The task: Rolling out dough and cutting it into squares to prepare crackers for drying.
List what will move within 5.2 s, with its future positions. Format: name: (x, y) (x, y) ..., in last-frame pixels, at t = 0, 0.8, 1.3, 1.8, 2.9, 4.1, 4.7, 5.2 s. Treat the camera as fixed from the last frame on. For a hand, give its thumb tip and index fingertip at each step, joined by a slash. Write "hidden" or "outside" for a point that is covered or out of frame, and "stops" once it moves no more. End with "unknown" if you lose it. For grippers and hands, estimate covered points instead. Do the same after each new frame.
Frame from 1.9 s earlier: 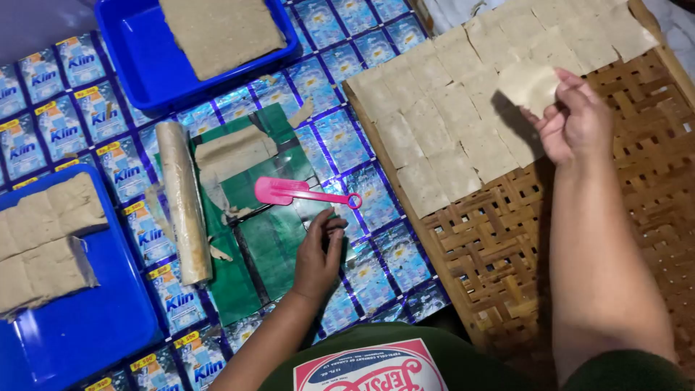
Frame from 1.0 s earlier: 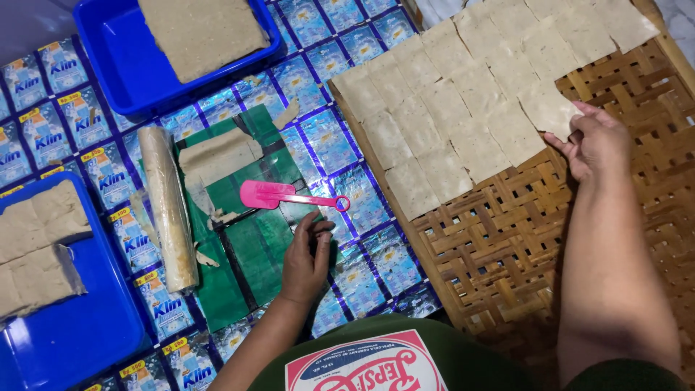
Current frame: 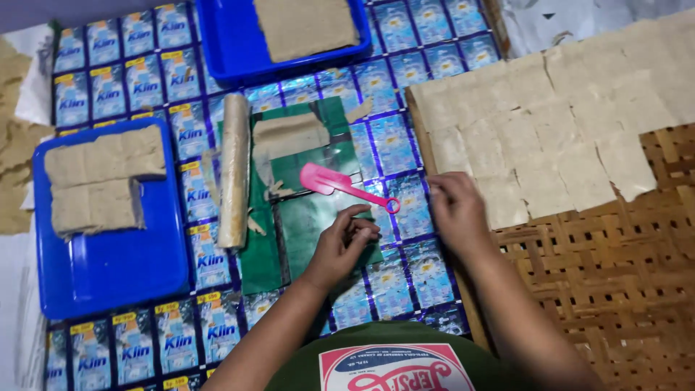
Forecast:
pink plastic spatula: (343, 187) (320, 184) (294, 195) (289, 240) (313, 172) (320, 144) (307, 130) (305, 182)
plastic-wrapped rolling pin: (233, 171) (233, 171) (233, 171) (233, 171) (233, 171) (233, 171) (233, 171) (213, 149)
ragged dough sheet: (289, 136) (289, 136) (289, 136) (289, 136) (289, 136) (267, 127) (264, 112) (229, 109)
small dough scrap: (255, 226) (255, 226) (255, 226) (255, 226) (278, 170) hidden hidden hidden
left hand: (368, 231)/(369, 206) (241, 218)/(227, 195) (237, 215)/(225, 193) (226, 214)/(218, 193) (230, 215)/(224, 194) (270, 167)/(257, 139) (258, 151)/(263, 119) (219, 167)/(207, 130)
right hand: (436, 192)/(427, 182) (324, 179)/(319, 185) (295, 199)/(282, 190) (297, 248)/(285, 239) (329, 175)/(310, 174) (320, 159)/(323, 149) (302, 133)/(304, 127) (314, 189)/(294, 178)

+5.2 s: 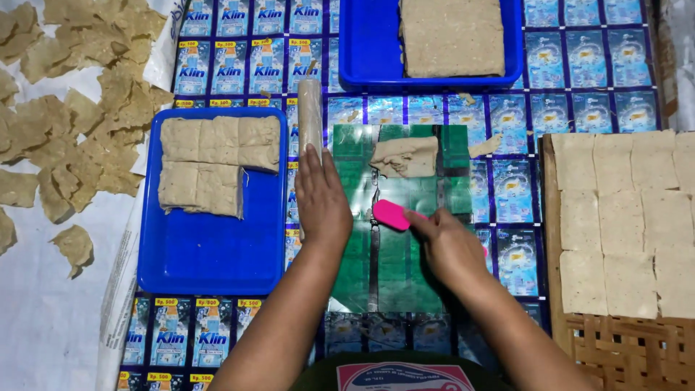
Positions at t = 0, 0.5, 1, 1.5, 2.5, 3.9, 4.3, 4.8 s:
pink plastic spatula: (418, 226) (400, 247) stops
plastic-wrapped rolling pin: (311, 155) (342, 191) (401, 160) (408, 162) (393, 218) (404, 180) (401, 172) (398, 163)
ragged dough sheet: (406, 156) (406, 156) (406, 156) (406, 156) (381, 169) (392, 176) stops
left hand: (328, 190)/(327, 150) (333, 228)/(328, 180) (386, 158)/(372, 154) (378, 133)/(366, 143) (387, 230)/(386, 209) (369, 168)/(359, 169) (360, 149)/(354, 157) (358, 138)/(352, 111)
right hand: (427, 236)/(405, 217) (423, 187)/(425, 156) (434, 119)/(449, 125) (442, 133)/(450, 137) (407, 165)/(402, 153) (440, 151)/(450, 162) (443, 139)/(452, 135) (436, 135)/(442, 106)

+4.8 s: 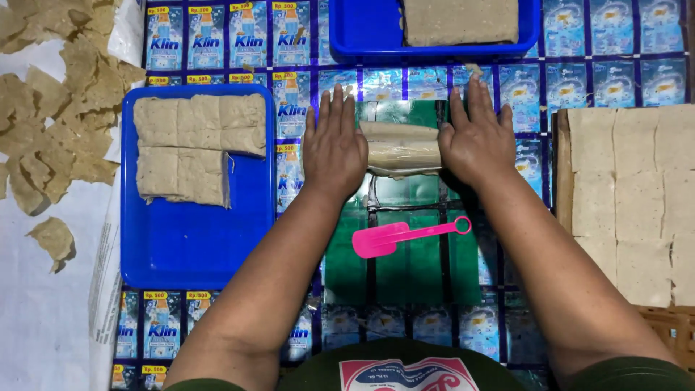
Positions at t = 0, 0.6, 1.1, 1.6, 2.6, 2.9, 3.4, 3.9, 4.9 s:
plastic-wrapped rolling pin: (402, 156) (397, 187) (399, 205) (398, 165) (396, 193) (399, 185) (398, 188) (401, 160) (401, 208)
left hand: (357, 131)/(351, 98) (358, 192)/(351, 163) (362, 214)/(348, 184) (352, 127)/(333, 93) (359, 199)/(351, 167) (367, 178)/(352, 149) (369, 189)/(349, 154) (353, 109)/(329, 75) (384, 229)/(369, 188)
right hand: (446, 126)/(455, 91) (433, 180)/(456, 145) (427, 213)/(456, 174) (433, 117)/(447, 77) (429, 198)/(447, 159) (430, 178)/(454, 139) (427, 179)/(452, 146) (427, 92)/(446, 55) (428, 241)/(448, 200)

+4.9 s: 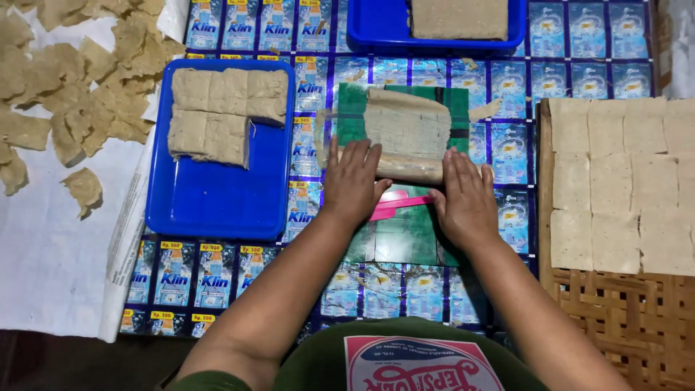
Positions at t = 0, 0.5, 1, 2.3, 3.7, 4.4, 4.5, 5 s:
pink plastic spatula: (408, 202) (402, 208) (456, 188) (474, 136) (471, 156) (486, 173) (480, 174) (454, 177)
plastic-wrapped rolling pin: (404, 167) (331, 127) (323, 144) stops
left hand: (388, 186)/(378, 146) (341, 178)/(311, 150) (338, 201)/(317, 168) stops
right hand: (428, 190)/(447, 153) (384, 223)/(374, 211) (435, 183)/(424, 180) (451, 138)/(455, 139) (455, 162)/(456, 158) (470, 182)/(470, 178) (464, 179)/(464, 177) (438, 182)/(438, 178)

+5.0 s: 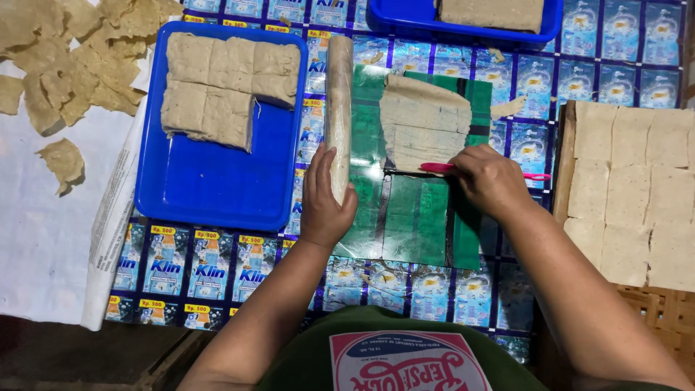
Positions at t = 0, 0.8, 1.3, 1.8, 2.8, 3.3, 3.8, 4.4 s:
pink plastic spatula: (480, 172) (495, 172) (459, 211) (458, 190) (394, 196) (431, 170) (507, 155) (500, 161)
right hand: (460, 174)/(460, 171) (492, 160)/(499, 162) (454, 193)/(466, 196) (457, 168)/(469, 168) (391, 176)/(401, 175) (427, 160)/(433, 159) (489, 148)/(492, 137) (491, 160)/(485, 155)

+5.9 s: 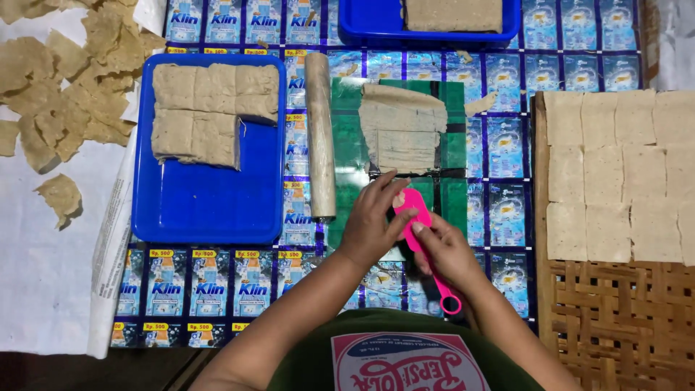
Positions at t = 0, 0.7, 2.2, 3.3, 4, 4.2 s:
pink plastic spatula: (426, 245) (489, 166) (483, 165) (489, 165) stops
thin dough square: (406, 151) (406, 151) (419, 150) (413, 179) (654, 314) outside
left hand: (417, 212)/(408, 179) (390, 203)/(399, 199) (427, 156)/(423, 144) (390, 167)/(395, 166) (590, 301)/(587, 288) (604, 312)/(608, 297)
right hand: (418, 229)/(410, 213) (474, 169)/(476, 164) (452, 154)/(455, 159) (437, 179)/(434, 173) outside outside

